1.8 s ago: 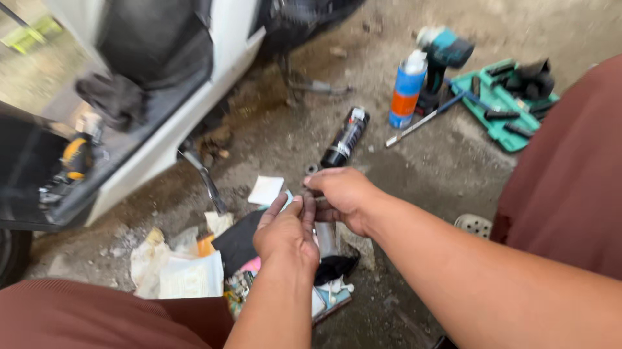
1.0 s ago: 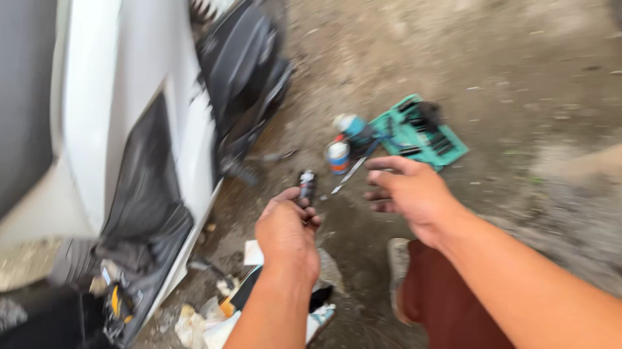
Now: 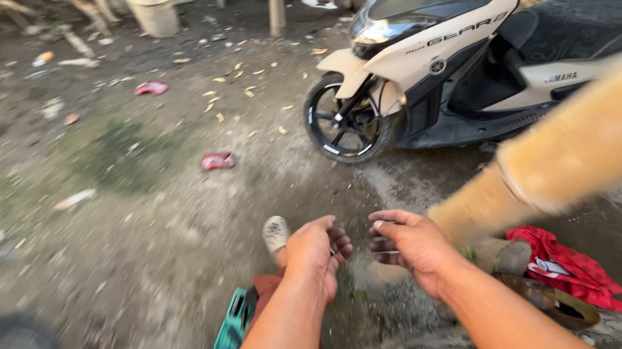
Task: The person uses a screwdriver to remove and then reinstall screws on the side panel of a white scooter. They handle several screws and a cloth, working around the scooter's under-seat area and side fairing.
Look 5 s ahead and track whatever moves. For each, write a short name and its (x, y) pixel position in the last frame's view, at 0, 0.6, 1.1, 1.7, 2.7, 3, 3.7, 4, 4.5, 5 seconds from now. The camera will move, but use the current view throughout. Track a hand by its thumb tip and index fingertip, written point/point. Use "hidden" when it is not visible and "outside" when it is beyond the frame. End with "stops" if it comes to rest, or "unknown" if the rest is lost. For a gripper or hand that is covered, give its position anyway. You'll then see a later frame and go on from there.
small silver bolt: hidden hidden hidden (353, 193) (343, 171) (339, 173) (322, 146) (296, 81) outside outside
screw with wide round head: hidden hidden hidden hidden hidden hidden (334, 146) (310, 82) outside outside
handful of dark screws: (333, 252) hidden hidden hidden hidden hidden (323, 153) hidden hidden hidden
left hand: (328, 221)/(333, 221) (316, 117)/(326, 114) (333, 123)/(339, 121) (335, 180)/(337, 181) (342, 172)/(343, 169) (339, 173)/(340, 172) (321, 145)/(323, 145) (294, 82)/(296, 81) outside outside
right hand: (374, 223)/(368, 219) (342, 123)/(340, 126) (368, 152)/(367, 154) (352, 191)/(353, 193) (381, 171)/(387, 164) (382, 180)/(385, 181) (337, 145)/(333, 144) (314, 81)/(311, 81) outside outside

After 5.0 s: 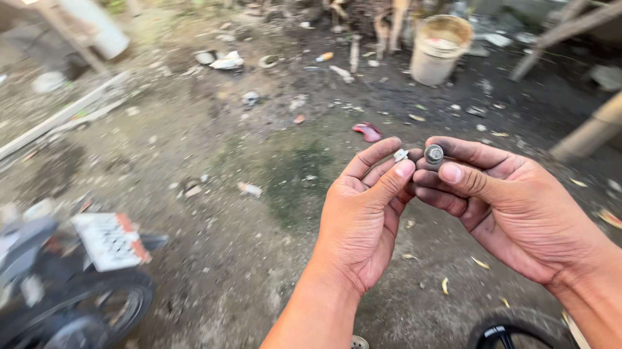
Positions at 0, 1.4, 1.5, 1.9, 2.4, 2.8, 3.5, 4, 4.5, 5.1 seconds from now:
small silver bolt: (400, 155) hidden hidden outside outside hidden hidden hidden hidden hidden
screw with wide round head: (433, 153) hidden hidden outside outside outside outside outside hidden hidden
left hand: (402, 165)/(395, 143) outside (0, 257)/outside outside outside outside outside outside outside outside
right hand: (457, 169)/(435, 151) outside/(26, 270) outside/(12, 259) outside outside outside outside outside outside outside

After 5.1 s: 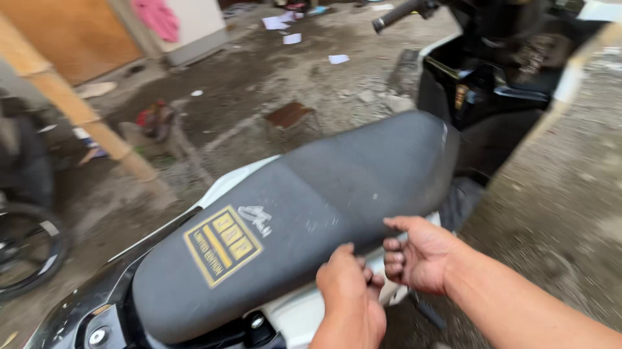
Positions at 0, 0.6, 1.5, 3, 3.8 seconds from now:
gray scooter seat: (301, 213) (320, 188) outside (463, 82) hidden
small silver bolt: hidden hidden hidden (384, 209) outside
handful of dark screws: hidden hidden (446, 174) (368, 209) outside
left hand: (347, 246)/(354, 253) (356, 247)/(340, 245) (435, 165)/(421, 164) (356, 214)/(359, 194) outside
right hand: (382, 223)/(392, 242) (407, 212)/(430, 220) (560, 13)/(558, 2) (394, 206)/(387, 208) (251, 346)/(260, 346)

